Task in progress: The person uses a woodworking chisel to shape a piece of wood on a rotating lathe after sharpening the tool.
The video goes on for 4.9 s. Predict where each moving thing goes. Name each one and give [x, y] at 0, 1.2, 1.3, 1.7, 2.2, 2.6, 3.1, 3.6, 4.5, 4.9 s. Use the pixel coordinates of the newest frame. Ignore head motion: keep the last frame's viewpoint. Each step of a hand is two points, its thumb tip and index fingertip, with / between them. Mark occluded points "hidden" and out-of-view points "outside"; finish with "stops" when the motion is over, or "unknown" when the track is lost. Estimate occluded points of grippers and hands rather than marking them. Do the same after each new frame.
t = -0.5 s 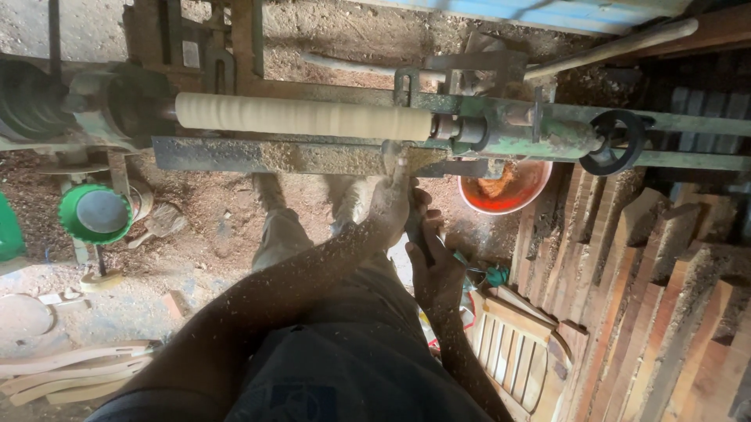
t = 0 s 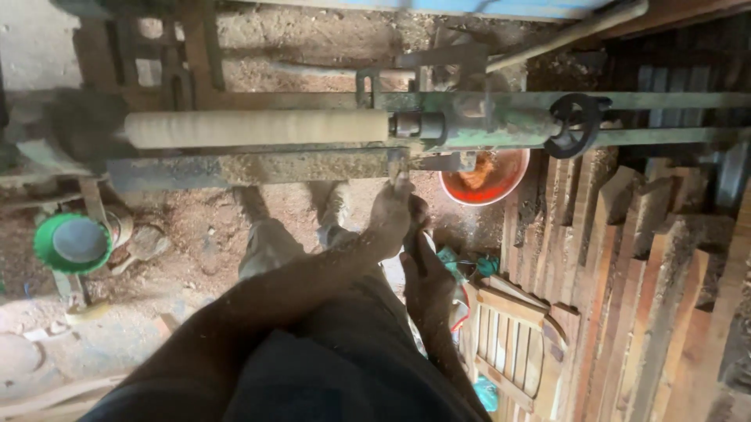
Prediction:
long dark metal chisel: [410, 220] [397, 217] [398, 218] [393, 218] [402, 237] [328, 239] [342, 217] [338, 221] [328, 221] [319, 224]
left hand: [404, 173]/[416, 189] [398, 172]/[408, 188] [399, 172]/[410, 185] [389, 173]/[405, 186] [357, 201]/[371, 211] [311, 254]/[324, 238] [341, 167]/[359, 178] [339, 182]/[357, 179] [334, 165]/[346, 179] [327, 164]/[338, 179]
right hand: [406, 254]/[423, 228] [396, 257]/[413, 230] [396, 258]/[413, 229] [389, 257]/[407, 225] [392, 272]/[408, 241] [332, 281]/[341, 249] [336, 258]/[350, 228] [329, 258]/[345, 233] [317, 265]/[335, 233] [313, 264]/[327, 237]

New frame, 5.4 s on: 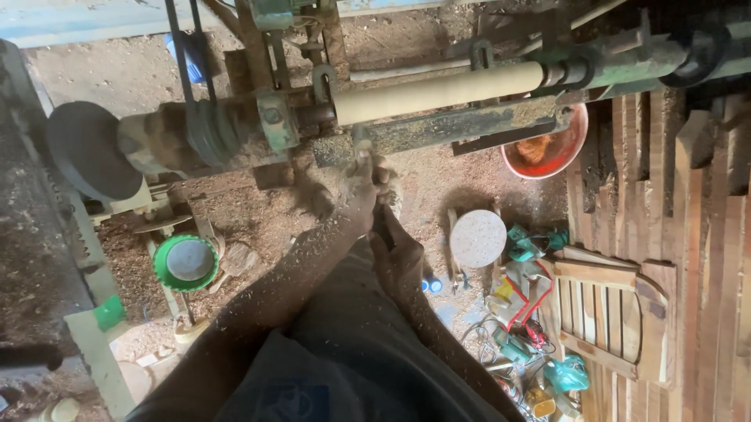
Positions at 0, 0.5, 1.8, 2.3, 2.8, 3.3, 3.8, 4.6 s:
long dark metal chisel: [374, 200] [373, 200] [418, 189] [394, 181] [398, 185] [426, 197] [438, 212] [442, 219]
left hand: [372, 151]/[382, 166] [373, 159]/[380, 169] [367, 174]/[373, 179] [368, 175]/[378, 177] [384, 145]/[399, 153] [347, 123]/[340, 102] [406, 101]/[389, 88] [354, 126]/[344, 99]
right hand: [374, 230]/[385, 203] [376, 228]/[375, 206] [419, 224]/[430, 197] [405, 216]/[416, 193] [402, 219]/[413, 186] [433, 244]/[447, 216] [439, 256]/[454, 232] [447, 263]/[459, 237]

